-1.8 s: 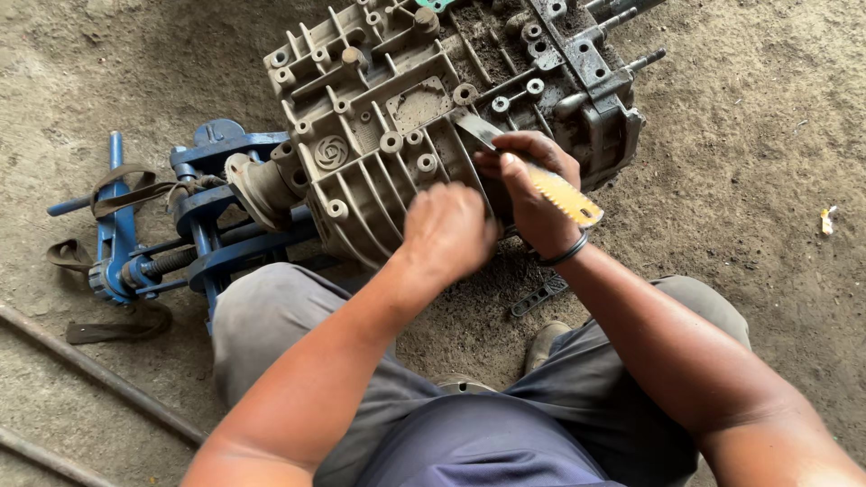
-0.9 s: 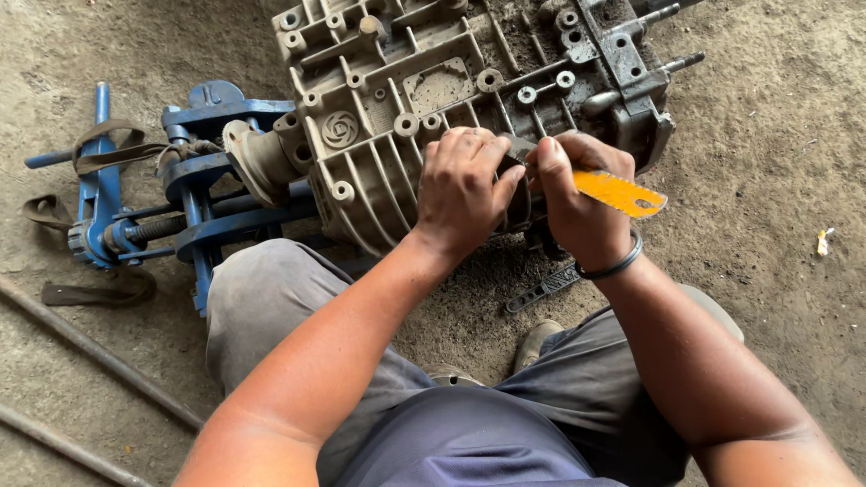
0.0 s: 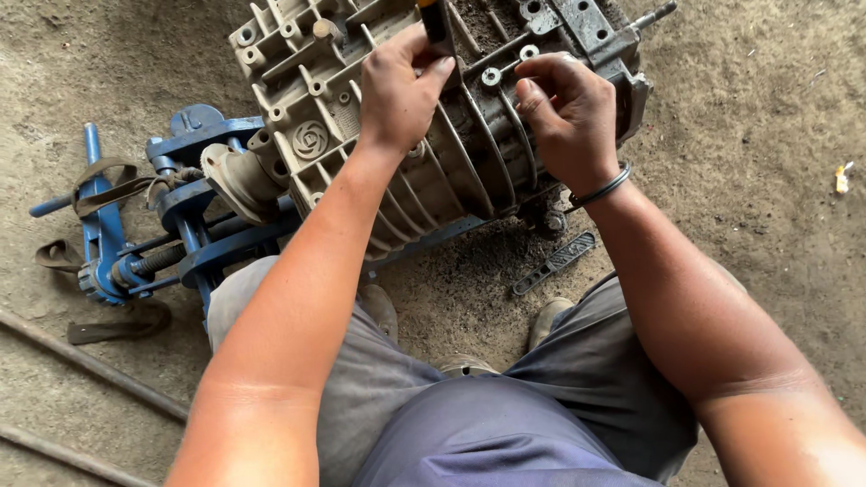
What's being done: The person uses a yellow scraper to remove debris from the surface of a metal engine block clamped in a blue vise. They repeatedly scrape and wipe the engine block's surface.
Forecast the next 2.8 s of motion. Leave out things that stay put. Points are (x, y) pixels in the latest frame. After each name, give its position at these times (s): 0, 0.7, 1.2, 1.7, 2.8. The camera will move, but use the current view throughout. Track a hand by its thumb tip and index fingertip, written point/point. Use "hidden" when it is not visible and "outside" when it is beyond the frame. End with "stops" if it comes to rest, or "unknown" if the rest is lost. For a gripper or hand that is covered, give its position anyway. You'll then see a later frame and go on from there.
yellow metal scraper blade: (430, 11) (373, 57) hidden hidden (436, 55)
left hand: (447, 57)/(451, 47) (456, 77)/(444, 84) (446, 72)/(438, 73) (448, 74)/(437, 50) (460, 80)/(453, 82)
right hand: (522, 81)/(519, 72) (533, 90)/(527, 85) (521, 94)/(517, 91) (465, 56)/(443, 50) (478, 66)/(482, 83)

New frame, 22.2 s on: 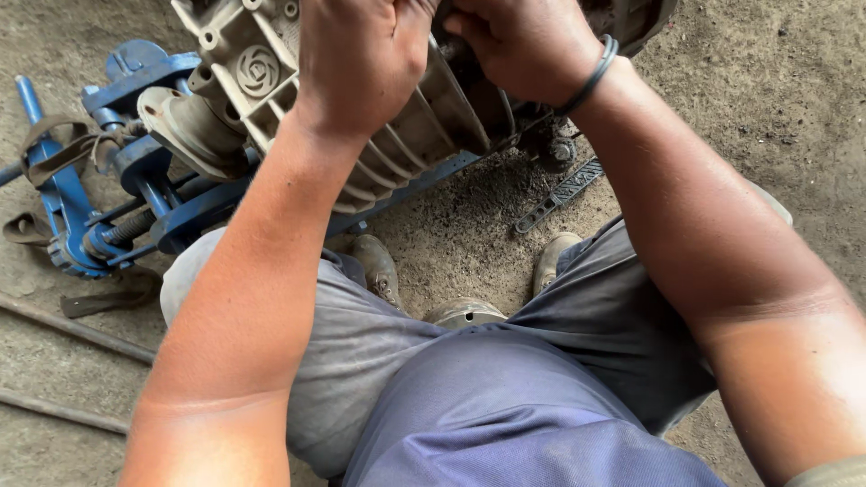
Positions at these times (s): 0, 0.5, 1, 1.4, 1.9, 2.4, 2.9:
right hand: (457, 24)/(458, 18) (449, 22)/(442, 9) (444, 9)/outside (446, 16)/outside (458, 30)/(456, 12) (452, 21)/(444, 2) (462, 36)/(468, 22)

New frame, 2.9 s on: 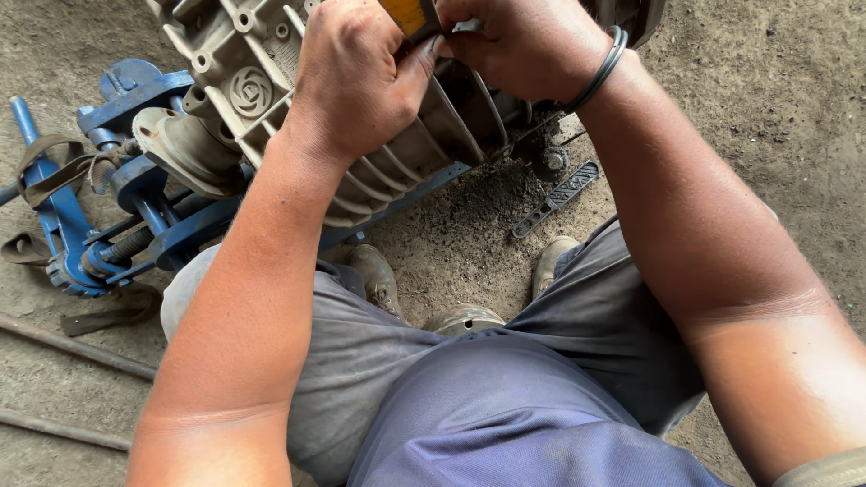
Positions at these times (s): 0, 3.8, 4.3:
yellow metal scraper blade: (407, 12) hidden (387, 10)
left hand: (431, 42)/(404, 67) (427, 5)/(419, 14) (441, 49)/(439, 58)
right hand: (443, 52)/(449, 39) (432, 39)/(430, 23) (436, 66)/(435, 52)

